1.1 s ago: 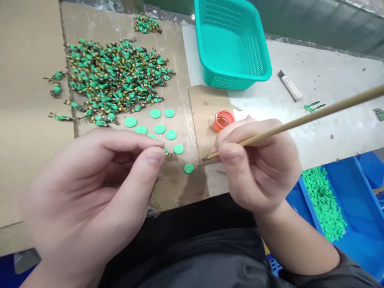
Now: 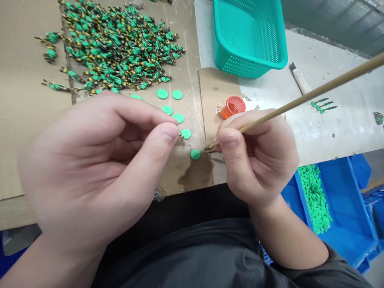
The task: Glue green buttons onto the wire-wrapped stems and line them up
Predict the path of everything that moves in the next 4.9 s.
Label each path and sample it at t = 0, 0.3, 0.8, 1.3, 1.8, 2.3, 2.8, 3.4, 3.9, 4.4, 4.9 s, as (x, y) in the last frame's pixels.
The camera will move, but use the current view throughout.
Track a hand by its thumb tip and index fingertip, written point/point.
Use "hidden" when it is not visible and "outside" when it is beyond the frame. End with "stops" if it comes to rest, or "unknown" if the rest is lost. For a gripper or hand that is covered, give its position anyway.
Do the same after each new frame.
long wooden glue brush: (297, 102) (282, 102) (275, 101) (292, 88) (327, 99) (343, 13) (308, 32) (298, 96) (308, 95) (306, 107) (275, 120)
green and gold wire-wrapped stem: hidden (180, 136) (181, 137) (180, 147) (178, 156) (172, 152) (167, 148) (171, 146) (171, 145) (173, 143) hidden
right hand: (229, 134)/(222, 152) (213, 140)/(218, 157) (207, 138)/(215, 158) (211, 137)/(215, 153) (274, 104)/(258, 124) (265, 69)/(260, 94) (251, 76)/(255, 98) (239, 120)/(241, 132) (247, 117)/(245, 128) (207, 149)/(216, 160) (207, 149)/(213, 164)

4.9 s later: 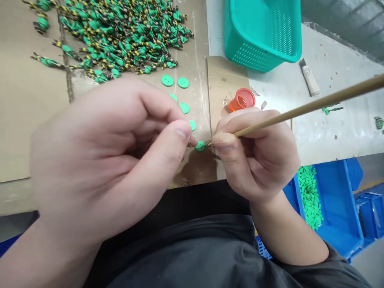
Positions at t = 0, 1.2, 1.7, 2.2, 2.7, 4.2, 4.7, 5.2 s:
long wooden glue brush: (300, 110) (312, 120) (341, 122) (330, 91) (298, 94) (335, 91) (259, 113) (259, 113)
left hand: (181, 123)/(184, 133) (191, 140)/(192, 143) (186, 134)/(189, 132) (189, 141)/(194, 138) (192, 141)/(194, 140) (185, 140)/(190, 135) unknown
right hand: (218, 140)/(222, 157) (251, 134)/(250, 141) (285, 132)/(274, 134) (259, 118)/(251, 127) (228, 126)/(231, 138) (291, 110)/(294, 132) (291, 106)/(286, 118) (293, 130)/(297, 134)

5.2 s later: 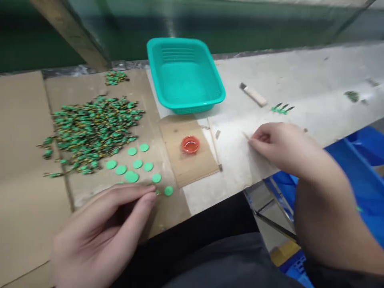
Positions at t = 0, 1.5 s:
short pointed wooden stick: (248, 138) (238, 170)
left hand: (147, 201)/(148, 197) (156, 202)/(158, 199)
right hand: (251, 145)/(254, 148) (225, 179)/(225, 175)

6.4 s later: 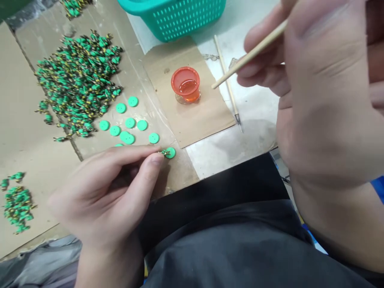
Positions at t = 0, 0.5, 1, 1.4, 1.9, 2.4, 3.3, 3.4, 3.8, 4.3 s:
short pointed wooden stick: hidden hidden (325, 31) (316, 41) (312, 44) (311, 44) (272, 44) (265, 44) (261, 59) hidden
green and gold wire-wrapped stem: hidden (157, 155) (148, 178) (135, 207) (130, 223) (129, 222) hidden hidden outside hidden
green round button: (170, 153) (175, 151) (182, 159) (189, 167) (188, 170) (186, 175) (177, 124) (206, 46) outside hidden

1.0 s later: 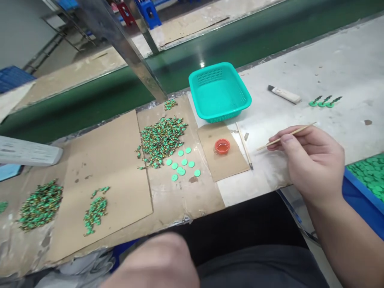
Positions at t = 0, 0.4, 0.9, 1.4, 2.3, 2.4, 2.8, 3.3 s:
short pointed wooden stick: (286, 137) (283, 139) (282, 140) (281, 140) (267, 134) (263, 131) (263, 135) hidden
green and gold wire-wrapped stem: (205, 194) (204, 207) (205, 212) (204, 211) (265, 159) (290, 125) (321, 88) (345, 86)
green round button: (204, 191) (211, 199) (212, 201) (212, 204) (227, 168) (240, 143) (306, 99) (340, 93)
right hand: (279, 133)/(278, 138) (278, 136)/(276, 140) (277, 136)/(276, 140) (277, 137)/(275, 140) (269, 135)/(262, 136) (262, 134)/(257, 134) (262, 143)/(262, 142) (281, 150)/(275, 153)

